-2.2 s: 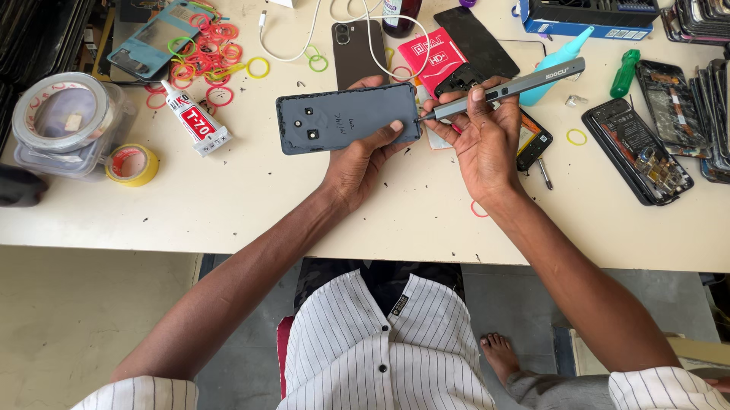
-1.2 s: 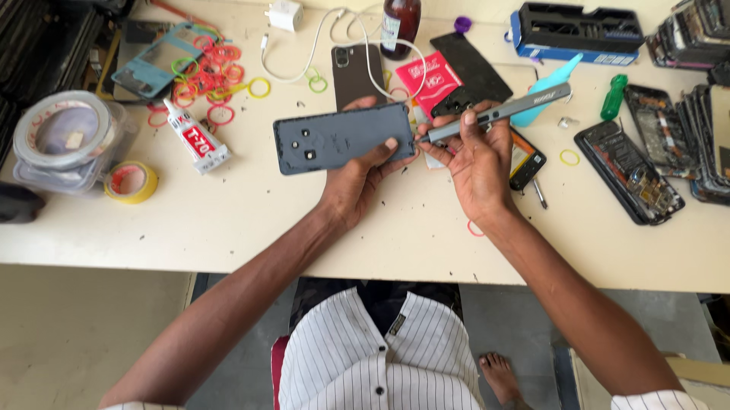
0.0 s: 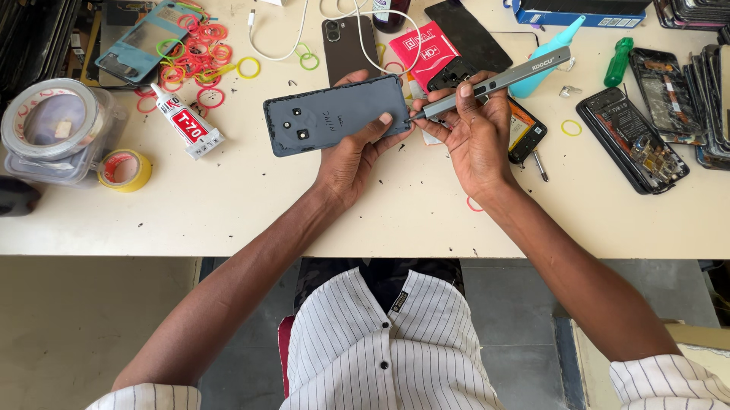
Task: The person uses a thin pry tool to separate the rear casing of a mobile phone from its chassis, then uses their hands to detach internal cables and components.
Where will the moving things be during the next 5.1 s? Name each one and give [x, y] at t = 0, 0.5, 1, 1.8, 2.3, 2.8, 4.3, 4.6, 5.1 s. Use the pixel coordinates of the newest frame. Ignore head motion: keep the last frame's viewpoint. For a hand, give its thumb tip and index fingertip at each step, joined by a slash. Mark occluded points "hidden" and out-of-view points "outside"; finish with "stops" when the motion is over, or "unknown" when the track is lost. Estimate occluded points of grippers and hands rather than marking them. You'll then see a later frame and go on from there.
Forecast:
dark grey phone back cover: [336, 116] [336, 116] [335, 119] [335, 120] [335, 120] [334, 120] [402, 168] [400, 125] [356, 107]
grey pen-shaped electric tool: [492, 84] [491, 85] [494, 85] [492, 85] [485, 86] [485, 86] [501, 76] [519, 79] [490, 85]
left hand: [389, 117]/[366, 77] [387, 118]/[363, 78] [389, 117]/[358, 79] [389, 118]/[359, 80] [387, 111]/[360, 78] [386, 110]/[360, 79] [414, 124]/[422, 116] [368, 100]/[403, 86] [376, 105]/[374, 66]
right hand: [466, 85]/[467, 83] [466, 85]/[467, 85] [468, 84]/[469, 82] [465, 86]/[466, 83] [458, 89]/[459, 84] [456, 91]/[459, 86] [484, 75]/[479, 75] [503, 67]/[498, 74] [481, 76]/[474, 81]

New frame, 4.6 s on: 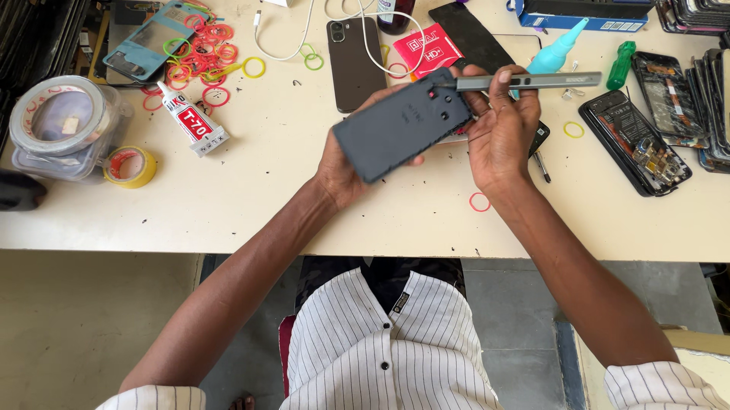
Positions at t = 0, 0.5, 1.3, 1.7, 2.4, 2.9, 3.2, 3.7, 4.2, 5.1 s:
dark grey phone back cover: [403, 125] [359, 106] stops
grey pen-shaped electric tool: [521, 81] [492, 86] [488, 84] [486, 87] stops
left hand: [371, 100]/[406, 87] [379, 105]/[378, 67] [369, 98]/[381, 110] [377, 102]/[381, 110] [375, 103]/[377, 111] [375, 103]/[378, 110] [375, 104]/[380, 112] [376, 104]/[378, 114] [375, 104]/[379, 113] [374, 102]/[378, 108]
right hand: [505, 69]/[500, 76] [483, 77]/[476, 82] [466, 84]/[463, 84] [462, 87]/[459, 89] [459, 84]/[454, 88] [457, 87]/[452, 89] stops

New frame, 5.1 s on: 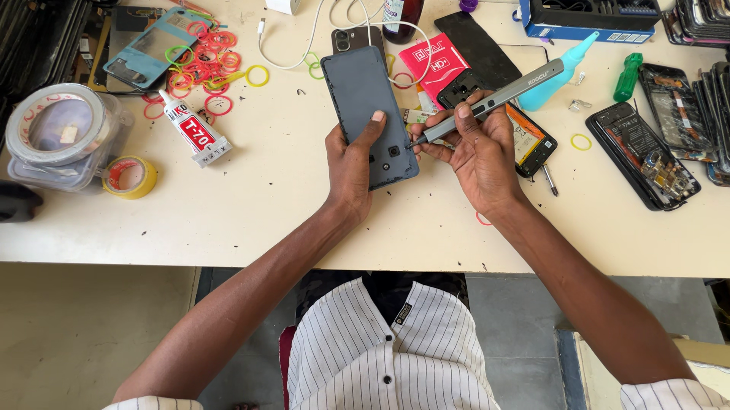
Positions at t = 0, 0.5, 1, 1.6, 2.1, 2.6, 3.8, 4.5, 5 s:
dark grey phone back cover: [370, 118] [370, 120] [373, 120] [370, 121] [369, 118] [369, 113] [355, 140] [365, 140] [366, 142]
grey pen-shaped electric tool: [489, 102] [488, 104] [493, 103] [489, 105] [494, 104] [499, 102] [515, 99] stops
left hand: [379, 115]/[383, 120] [380, 115]/[383, 122] [384, 117]/[387, 123] [381, 116]/[385, 123] [335, 106]/[389, 104] [374, 121]/[378, 83] [423, 169]/[393, 98] [429, 179]/[410, 107] [427, 182]/[410, 112]
right hand: [465, 105]/[455, 103] [466, 106]/[461, 102] [469, 106]/[468, 100] [466, 108]/[460, 103] [472, 105]/[470, 100] [479, 101]/[477, 99] [495, 92]/[493, 91] [496, 93]/[496, 92] [490, 96]/[491, 95]

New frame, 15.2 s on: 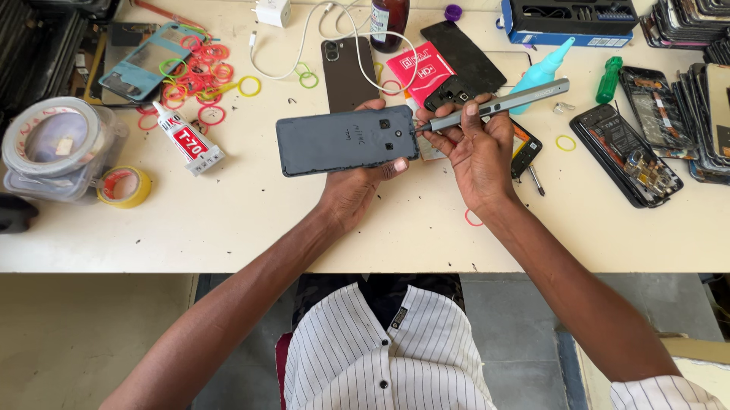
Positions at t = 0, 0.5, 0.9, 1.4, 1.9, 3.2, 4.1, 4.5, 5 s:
left hand: [407, 167]/[383, 107] [406, 165]/[381, 105] [405, 165]/[380, 106] [404, 161]/[379, 103] [403, 161]/[377, 103] [402, 154]/[372, 98] [402, 153]/[368, 97] [406, 155]/[366, 100] [404, 152]/[360, 103]

